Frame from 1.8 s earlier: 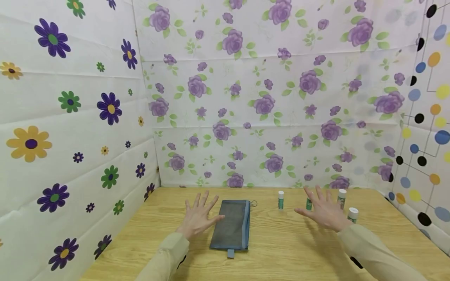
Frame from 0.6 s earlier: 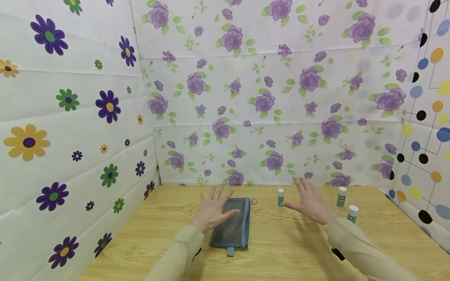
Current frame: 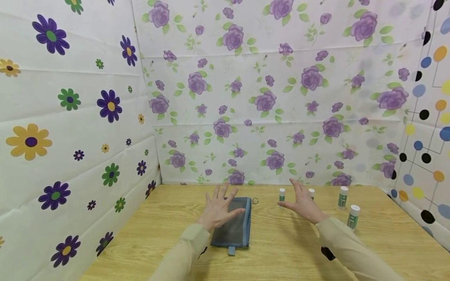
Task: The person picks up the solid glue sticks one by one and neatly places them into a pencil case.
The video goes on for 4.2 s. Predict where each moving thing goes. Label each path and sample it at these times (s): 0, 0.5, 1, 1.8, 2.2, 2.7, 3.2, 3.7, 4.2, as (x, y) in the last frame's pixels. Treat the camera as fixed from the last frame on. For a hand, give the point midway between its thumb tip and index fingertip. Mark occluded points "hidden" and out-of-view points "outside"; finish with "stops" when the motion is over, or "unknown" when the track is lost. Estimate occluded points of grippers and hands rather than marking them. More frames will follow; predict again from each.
left hand: (237, 197) (241, 198) (247, 198) (247, 203) (247, 206) (246, 209) (246, 212) stops

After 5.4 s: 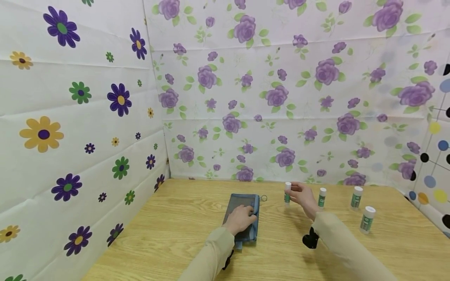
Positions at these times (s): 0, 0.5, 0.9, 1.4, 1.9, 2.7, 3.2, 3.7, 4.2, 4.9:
small green and white glue stick: (288, 193) (287, 192) (287, 192) (286, 192) (284, 192) (280, 194) (274, 195) (269, 197) (266, 199) (262, 202)
left hand: (251, 211) (249, 215) (249, 212) (246, 209) (243, 207) stops
right hand: (283, 185) (284, 184) (283, 184) (283, 183) (281, 183) (277, 185) (271, 185) (266, 188) (262, 190) (259, 193)

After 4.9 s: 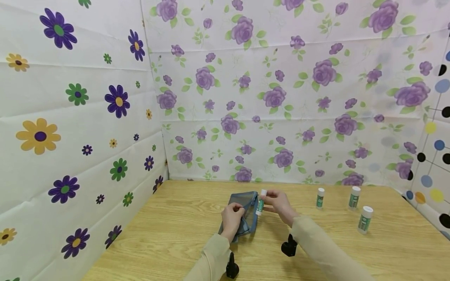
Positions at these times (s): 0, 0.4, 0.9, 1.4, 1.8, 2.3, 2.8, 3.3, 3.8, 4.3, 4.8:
small green and white glue stick: (261, 203) (259, 205) (257, 209) (255, 212) (255, 214) (255, 214) (256, 215) (253, 216) (246, 216) stops
right hand: (257, 194) (256, 196) (254, 199) (252, 202) (252, 205) (252, 205) (252, 208) (252, 208) (252, 207) (257, 204) (267, 200)

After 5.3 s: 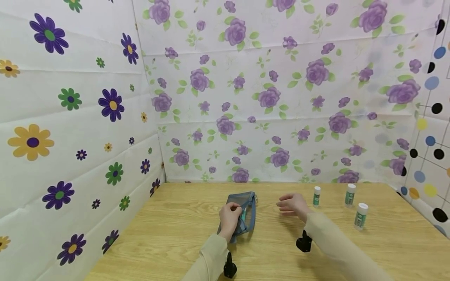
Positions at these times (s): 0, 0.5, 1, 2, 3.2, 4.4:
right hand: (275, 200) (286, 200) (295, 199) (311, 197) (313, 192) (311, 191)

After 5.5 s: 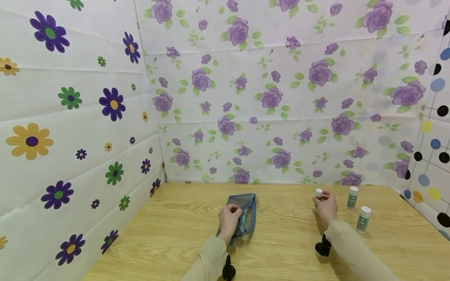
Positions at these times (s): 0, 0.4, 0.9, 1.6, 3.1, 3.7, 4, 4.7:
small green and white glue stick: (318, 197) (318, 198) (315, 197) (312, 196) (297, 199) (293, 199) (290, 200) (285, 201)

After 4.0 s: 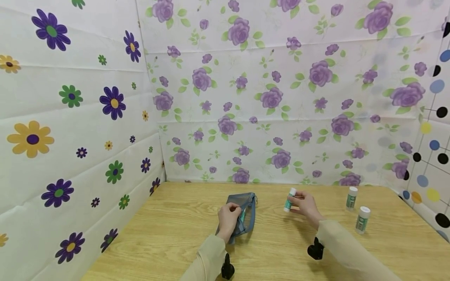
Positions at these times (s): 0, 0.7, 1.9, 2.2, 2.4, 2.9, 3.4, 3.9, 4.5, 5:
small green and white glue stick: (290, 200) (284, 201) (271, 205) (267, 205) (264, 206) (258, 209) (256, 210) (254, 211) (251, 213) (251, 215)
right hand: (286, 193) (281, 195) (267, 198) (264, 199) (261, 199) (255, 201) (252, 203) (250, 204) (247, 206) (247, 209)

